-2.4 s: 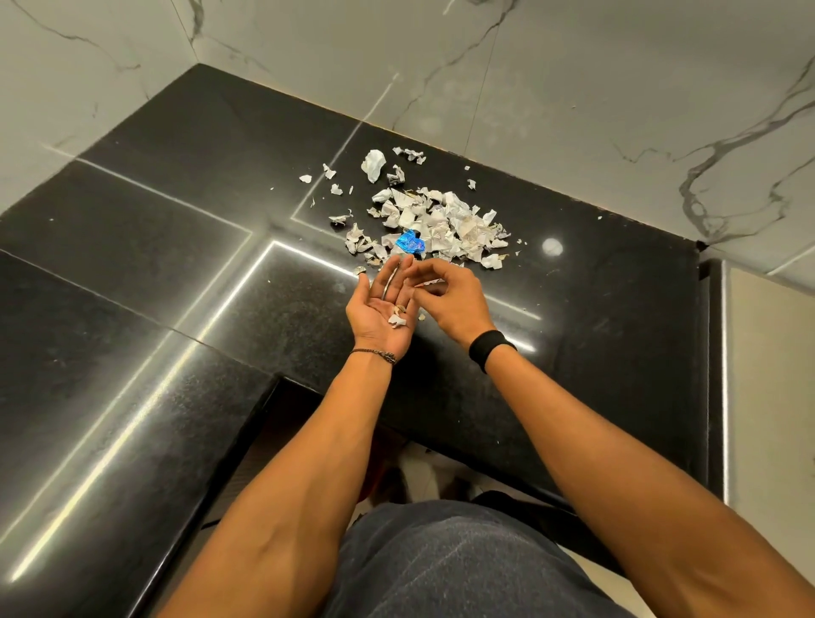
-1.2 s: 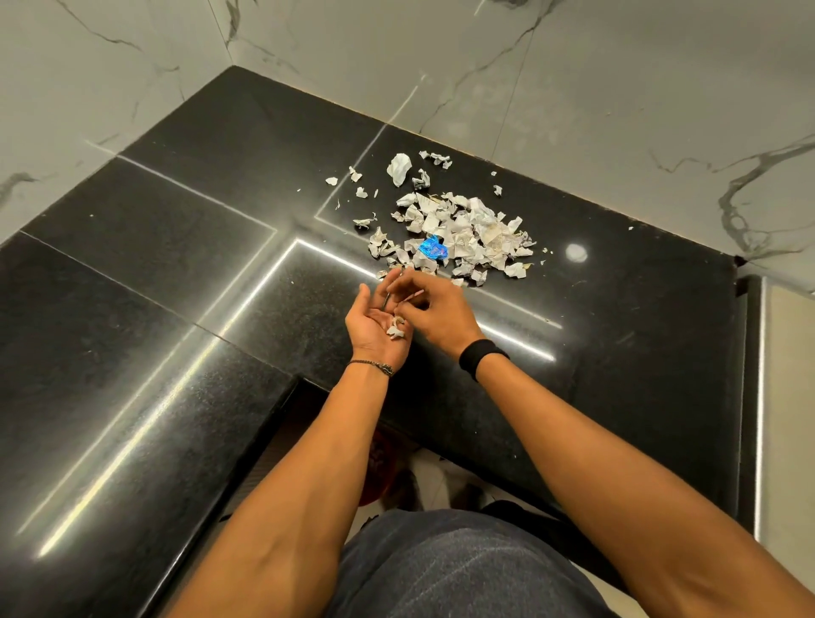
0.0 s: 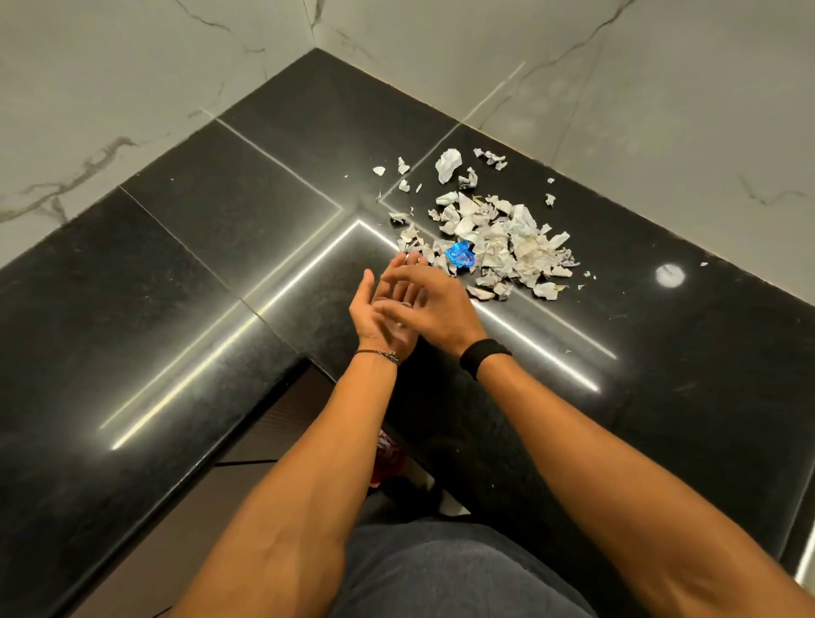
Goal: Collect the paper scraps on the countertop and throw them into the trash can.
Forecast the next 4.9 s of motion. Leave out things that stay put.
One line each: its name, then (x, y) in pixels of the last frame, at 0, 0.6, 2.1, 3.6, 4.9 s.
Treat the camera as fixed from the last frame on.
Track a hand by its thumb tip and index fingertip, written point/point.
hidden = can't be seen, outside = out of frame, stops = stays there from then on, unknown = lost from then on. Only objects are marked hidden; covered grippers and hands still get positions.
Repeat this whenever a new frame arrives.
handful of white paper scraps: hidden (378, 305) (384, 277) (407, 278) (404, 291)
left hand: (374, 273)/(409, 264) (354, 256)/(389, 257) (373, 238)/(408, 241) (402, 243)/(434, 246) (406, 257)/(435, 263)
right hand: (381, 304)/(386, 278) (417, 329)/(414, 311) (401, 265)/(397, 254) (427, 265)/(432, 257) (442, 334)/(439, 313)

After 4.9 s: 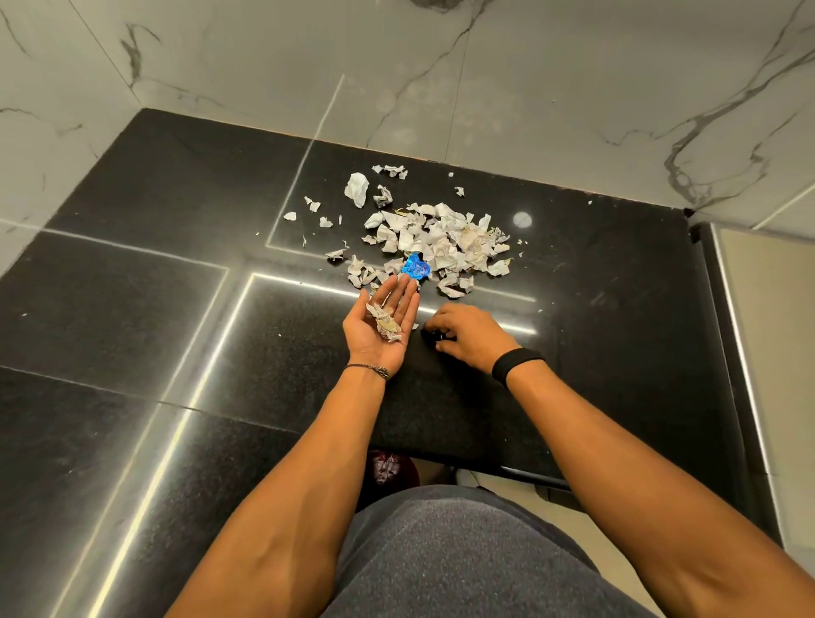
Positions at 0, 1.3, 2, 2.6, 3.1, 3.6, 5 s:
handful of white paper scraps: (385, 322) (366, 320) (341, 322) (336, 324) (351, 311) (331, 301) (357, 295)
left hand: (372, 289)/(403, 283) (348, 295)/(378, 279) (320, 294)/(355, 280) (312, 297)/(345, 283) (326, 286)/(357, 268) (297, 271)/(338, 259) (330, 273)/(357, 254)
right hand: (439, 345)/(425, 327) (413, 300)/(406, 294) (402, 325)/(395, 318) (389, 312)/(387, 303) (356, 302)/(354, 289) (374, 300)/(371, 264) (357, 269)/(342, 268)

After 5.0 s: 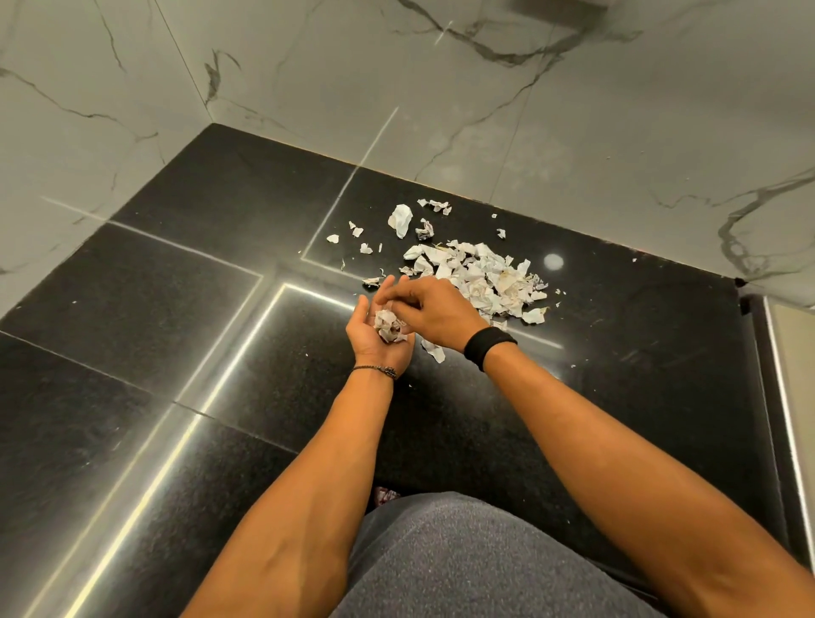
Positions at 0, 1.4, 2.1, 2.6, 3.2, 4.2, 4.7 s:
handful of white paper scraps: (388, 326) (392, 323) (396, 319) (391, 317) (396, 314) (363, 365) (413, 568)
crumpled blue wrapper: (450, 305) (450, 305) (450, 305) (440, 292) (400, 300) (377, 334) (372, 474)
left hand: (365, 300)/(394, 285) (364, 293)/(400, 288) (372, 289)/(406, 284) (368, 285)/(400, 283) (375, 280)/(406, 274) (337, 330)/(368, 311) (371, 543)/(399, 504)
right hand: (394, 302)/(379, 299) (406, 306)/(403, 289) (457, 293)/(450, 278) (445, 292)/(447, 279) (414, 269)/(410, 276) (407, 312)/(363, 315) (419, 537)/(397, 535)

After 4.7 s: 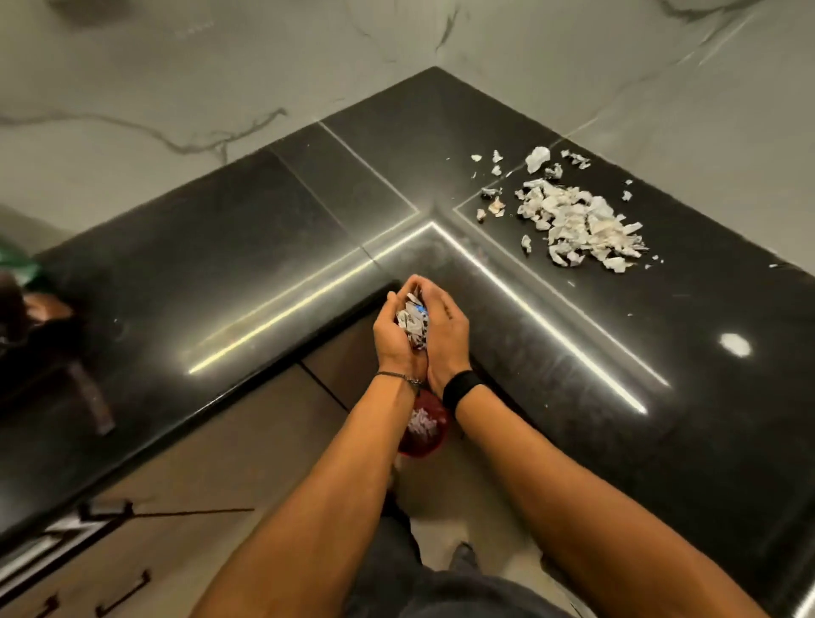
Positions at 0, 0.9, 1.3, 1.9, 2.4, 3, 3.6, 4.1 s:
handful of white paper scraps: (411, 320) (416, 406) (417, 421) stops
crumpled blue wrapper: (419, 307) (422, 398) (423, 423) hidden hidden hidden hidden hidden

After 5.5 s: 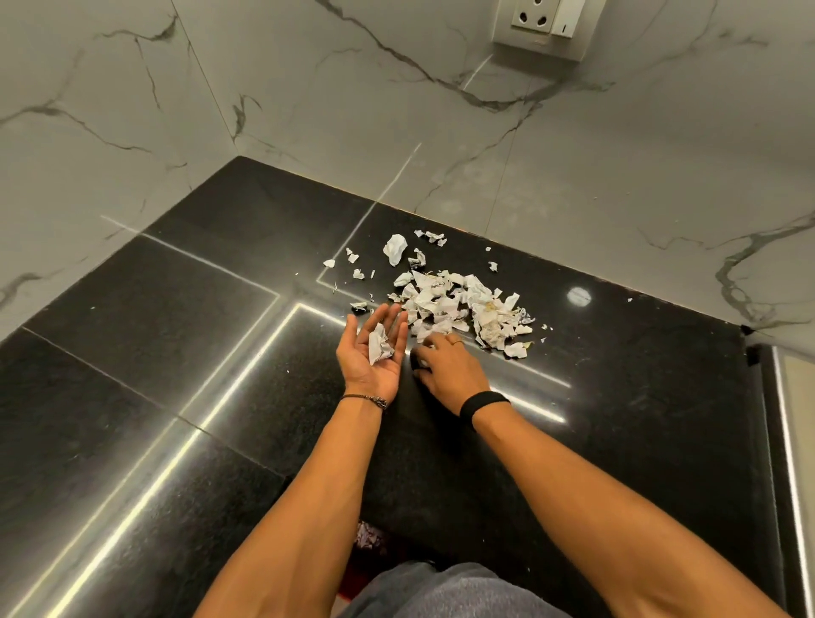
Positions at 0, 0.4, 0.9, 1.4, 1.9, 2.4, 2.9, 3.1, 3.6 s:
handful of larger white paper scraps: (378, 344) (392, 349) (415, 350) (404, 350) (409, 352) (428, 355) (430, 351) (426, 351) (437, 344)
left hand: (360, 315)/(393, 314) (374, 318)/(403, 318) (398, 321)/(427, 315) (376, 323)/(412, 318) (383, 322)/(416, 320) (400, 326)/(433, 323) (403, 323)/(431, 319) (405, 321)/(441, 315) (417, 323)/(441, 311)
right hand: (416, 368)/(415, 354) (442, 347)/(440, 340) (408, 323)/(405, 321) (441, 388)/(436, 347) (445, 334)/(444, 317) (413, 352)/(415, 326) (420, 321)/(427, 303) (409, 336)/(414, 319) (464, 307)/(450, 320)

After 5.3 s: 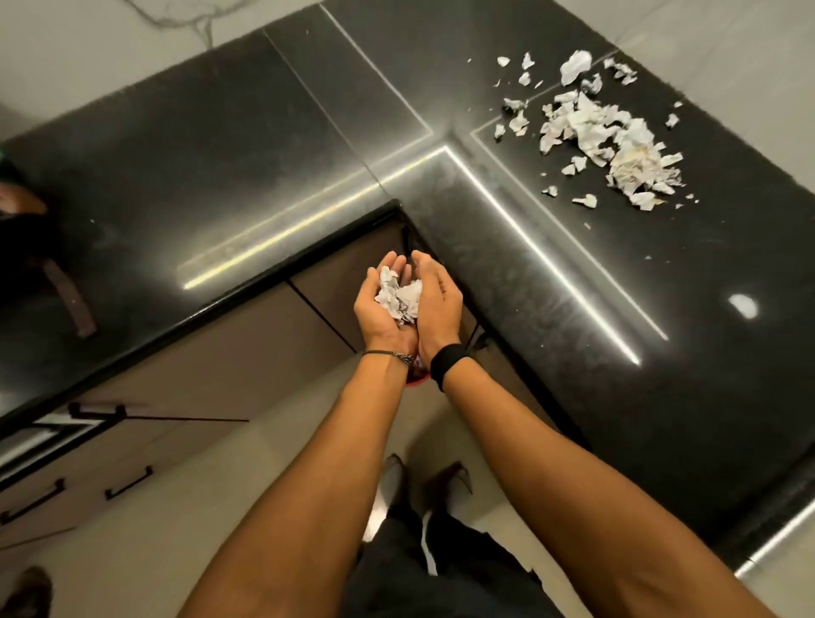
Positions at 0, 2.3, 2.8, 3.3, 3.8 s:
left hand: (377, 272)/(400, 262) (384, 99)/(444, 114) (569, 90)/(610, 122) (625, 81)/(657, 114) (644, 84)/(670, 119)

